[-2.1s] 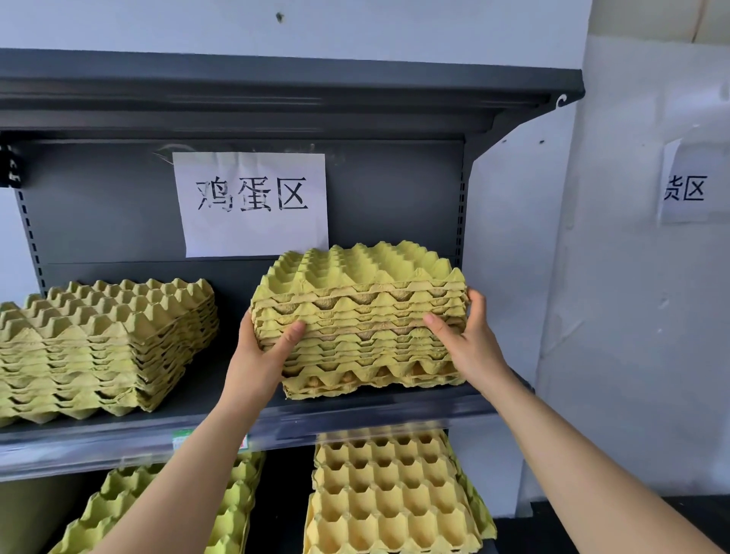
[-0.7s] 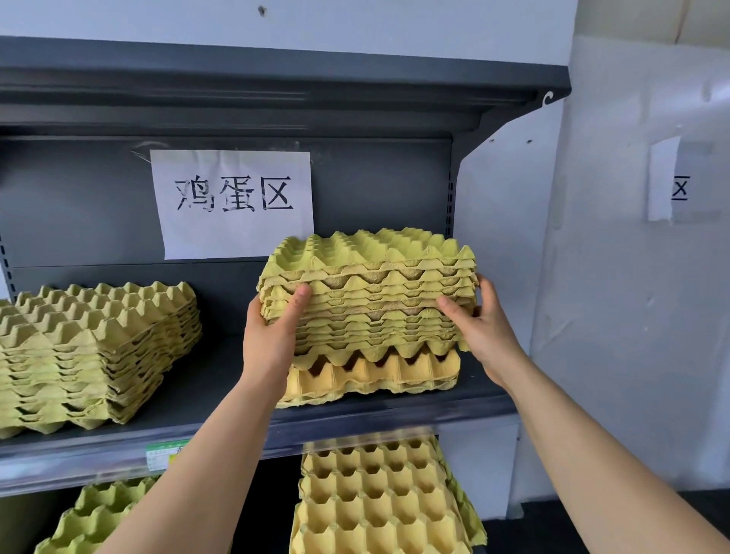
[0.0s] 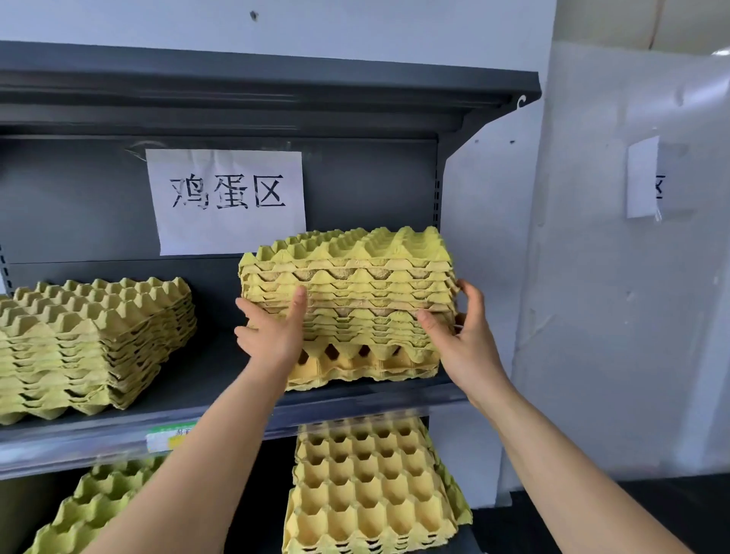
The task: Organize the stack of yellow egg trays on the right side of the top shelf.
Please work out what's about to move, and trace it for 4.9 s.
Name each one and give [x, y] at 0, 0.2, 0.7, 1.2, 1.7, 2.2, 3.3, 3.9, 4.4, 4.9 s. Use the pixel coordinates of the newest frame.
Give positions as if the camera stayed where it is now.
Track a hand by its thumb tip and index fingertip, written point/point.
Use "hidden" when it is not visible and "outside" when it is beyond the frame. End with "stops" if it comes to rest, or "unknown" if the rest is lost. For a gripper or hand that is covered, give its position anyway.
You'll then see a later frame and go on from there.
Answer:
tall stack of yellow-green egg trays: [348, 288] [344, 291] [336, 295] [340, 298] [349, 285] [341, 289] [350, 289] [349, 304] [353, 305] [354, 310]
left hand: [302, 280]/[240, 296] [367, 292]/[286, 307] [446, 250]/[327, 297] [438, 235]/[333, 294] [395, 252]/[354, 278] [284, 264]/[292, 278] [272, 270]/[277, 266] [268, 276]/[276, 279] [264, 254]/[247, 245] [275, 250]/[282, 251]
right hand: [417, 308]/[448, 279] [447, 282]/[455, 267] [444, 236]/[445, 230] [446, 240]/[436, 234] [454, 239]/[456, 228] [401, 265]/[423, 241] [424, 263]/[456, 251] [413, 289]/[448, 271] [416, 266]/[437, 246] [391, 249]/[400, 262]

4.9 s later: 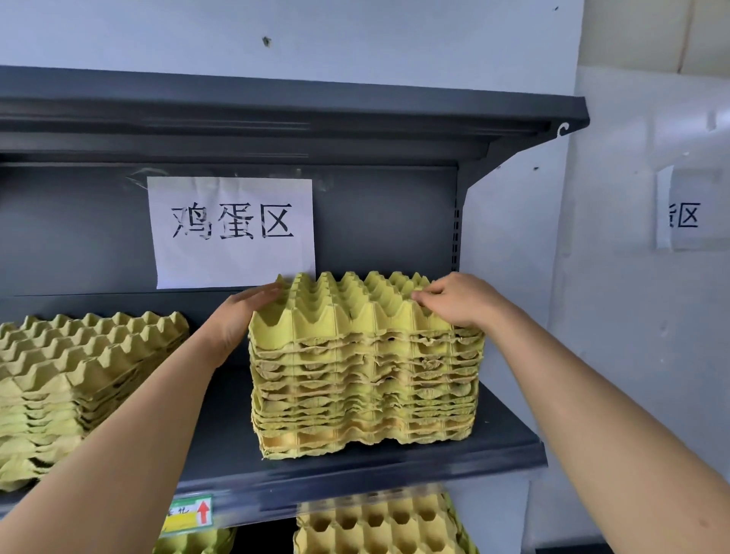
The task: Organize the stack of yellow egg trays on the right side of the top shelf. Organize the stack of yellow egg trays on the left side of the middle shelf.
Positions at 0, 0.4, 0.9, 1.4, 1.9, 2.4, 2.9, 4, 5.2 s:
tall stack of yellow-green egg trays: [365, 348] [363, 348] [362, 359] [370, 348] [372, 340] [388, 331] stops
short stack of yellow-green egg trays: [200, 544] [200, 544] [200, 544] [200, 544] [200, 544] [200, 544] [200, 544] outside outside
left hand: [280, 290]/[288, 289] [287, 294]/[284, 278] [290, 302]/[295, 297] [288, 321]/[273, 291] [299, 355]/[268, 317] outside/[196, 548] outside outside outside
right hand: [411, 290]/[420, 303] [384, 284]/[394, 278] [352, 293]/[358, 286] [357, 303]/[357, 322] [356, 335]/[362, 297] [284, 547]/[284, 509] outside outside outside

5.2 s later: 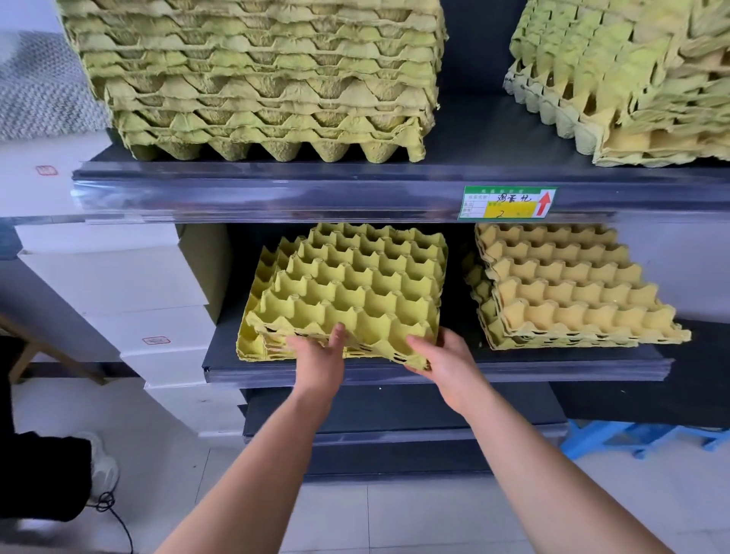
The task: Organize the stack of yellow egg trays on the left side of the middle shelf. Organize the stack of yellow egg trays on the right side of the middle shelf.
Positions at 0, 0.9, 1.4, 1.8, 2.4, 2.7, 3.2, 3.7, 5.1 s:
short stack of yellow-green egg trays: [351, 294] [325, 302] [327, 293] [344, 286] [342, 290] [342, 288] [320, 283] [327, 295] [318, 288]
left hand: [339, 318]/[301, 334] [283, 331]/[282, 313] [260, 305]/[263, 288] [281, 307]/[284, 285] [271, 295]/[274, 307] [274, 300]/[276, 301] [239, 300]/[248, 299] [251, 306]/[252, 320] [400, 322]/[382, 302]
right hand: [405, 340]/[411, 329] [418, 278]/[450, 265] [406, 283]/[422, 283] [410, 292]/[433, 300] [395, 309]/[426, 302] [399, 302]/[430, 300] [376, 298]/[399, 297] [373, 305]/[408, 301] [487, 324]/[490, 312]

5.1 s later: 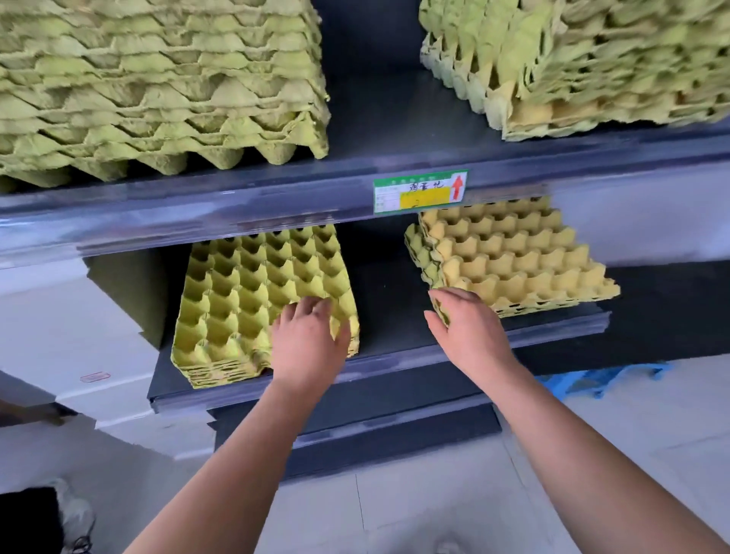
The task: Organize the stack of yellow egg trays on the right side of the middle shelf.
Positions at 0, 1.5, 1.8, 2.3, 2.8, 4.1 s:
short stack of orange-yellow egg trays: hidden [529, 246] [528, 247] [527, 246] [520, 241] [503, 252]
left hand: [344, 322]/[326, 303] [515, 283]/[465, 289] [509, 293]/[459, 287] [505, 281]/[470, 281] [499, 268]/[454, 264] [484, 275]/[451, 254]
right hand: [431, 310]/[434, 297] [591, 263]/[599, 243] [592, 270]/[595, 258] [598, 266]/[591, 255] [589, 258]/[584, 247] [551, 264]/[551, 248]

